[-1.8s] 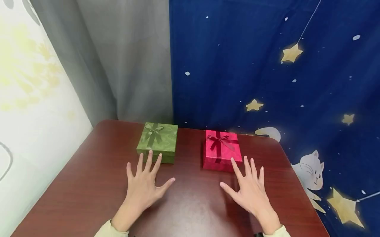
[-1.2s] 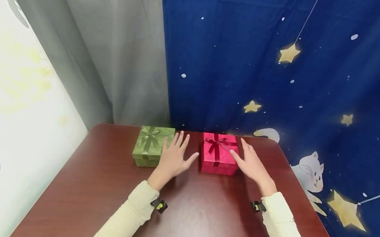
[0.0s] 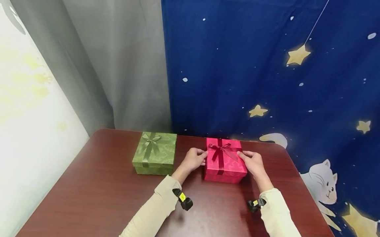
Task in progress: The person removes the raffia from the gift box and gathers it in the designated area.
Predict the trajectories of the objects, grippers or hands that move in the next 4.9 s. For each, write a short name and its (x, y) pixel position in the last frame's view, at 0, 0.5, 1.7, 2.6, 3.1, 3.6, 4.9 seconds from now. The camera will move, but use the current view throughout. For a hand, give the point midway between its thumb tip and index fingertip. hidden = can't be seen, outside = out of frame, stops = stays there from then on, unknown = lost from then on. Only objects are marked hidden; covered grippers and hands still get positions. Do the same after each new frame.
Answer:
red gift box lid with bow: (226, 156) (227, 152) (228, 215) (225, 218) stops
left hand: (204, 153) (205, 151) (200, 214) (199, 217) (200, 214) (208, 164) (208, 154)
right hand: (237, 153) (239, 151) (249, 229) (242, 232) (241, 229) (232, 177) (210, 164)

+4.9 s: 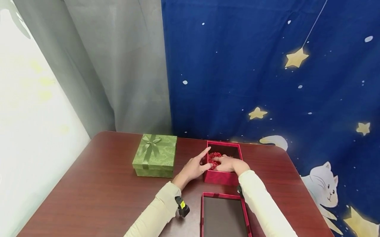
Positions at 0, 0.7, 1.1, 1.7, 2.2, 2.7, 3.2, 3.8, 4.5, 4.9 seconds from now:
bunch of red raffia: (216, 160) (218, 162) (221, 158) (234, 145) (260, 141) (267, 161) (263, 171) (263, 172) (260, 170) (264, 173)
left hand: (207, 156) (208, 156) (209, 156) (209, 156) (208, 156) (208, 156) (208, 156) (208, 156) (207, 156) (192, 173)
right hand: (210, 166) (214, 167) (217, 160) (233, 142) (259, 137) (267, 157) (261, 167) (260, 166) (252, 165) (233, 173)

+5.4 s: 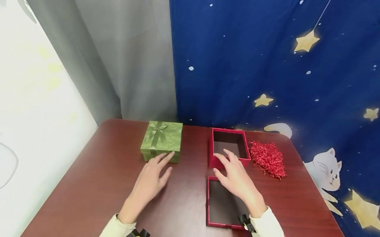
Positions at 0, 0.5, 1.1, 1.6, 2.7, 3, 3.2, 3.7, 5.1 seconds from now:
green gift box lid with bow: (163, 137) (163, 137) (162, 137) (162, 136) (143, 183) (149, 195) (152, 194) stops
left hand: (169, 160) (136, 142) (140, 139) (142, 135) (120, 188) (120, 197) (120, 198) (126, 198) (163, 136)
right hand: (211, 164) (186, 149) (180, 131) (178, 132) (167, 188) (168, 198) (170, 199) (170, 201) (173, 138)

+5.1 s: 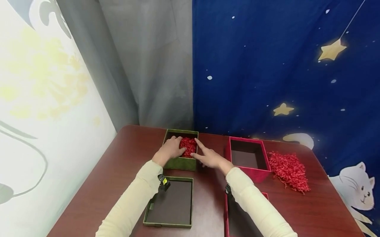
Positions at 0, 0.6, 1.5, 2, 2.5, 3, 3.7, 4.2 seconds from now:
bunch of red raffia: (186, 147) (187, 148) (187, 149) (186, 150) (184, 145) (169, 131) (147, 139) (147, 149)
left hand: (180, 144) (186, 150) (184, 150) (180, 151) (178, 143) (160, 128) (138, 138) (138, 144)

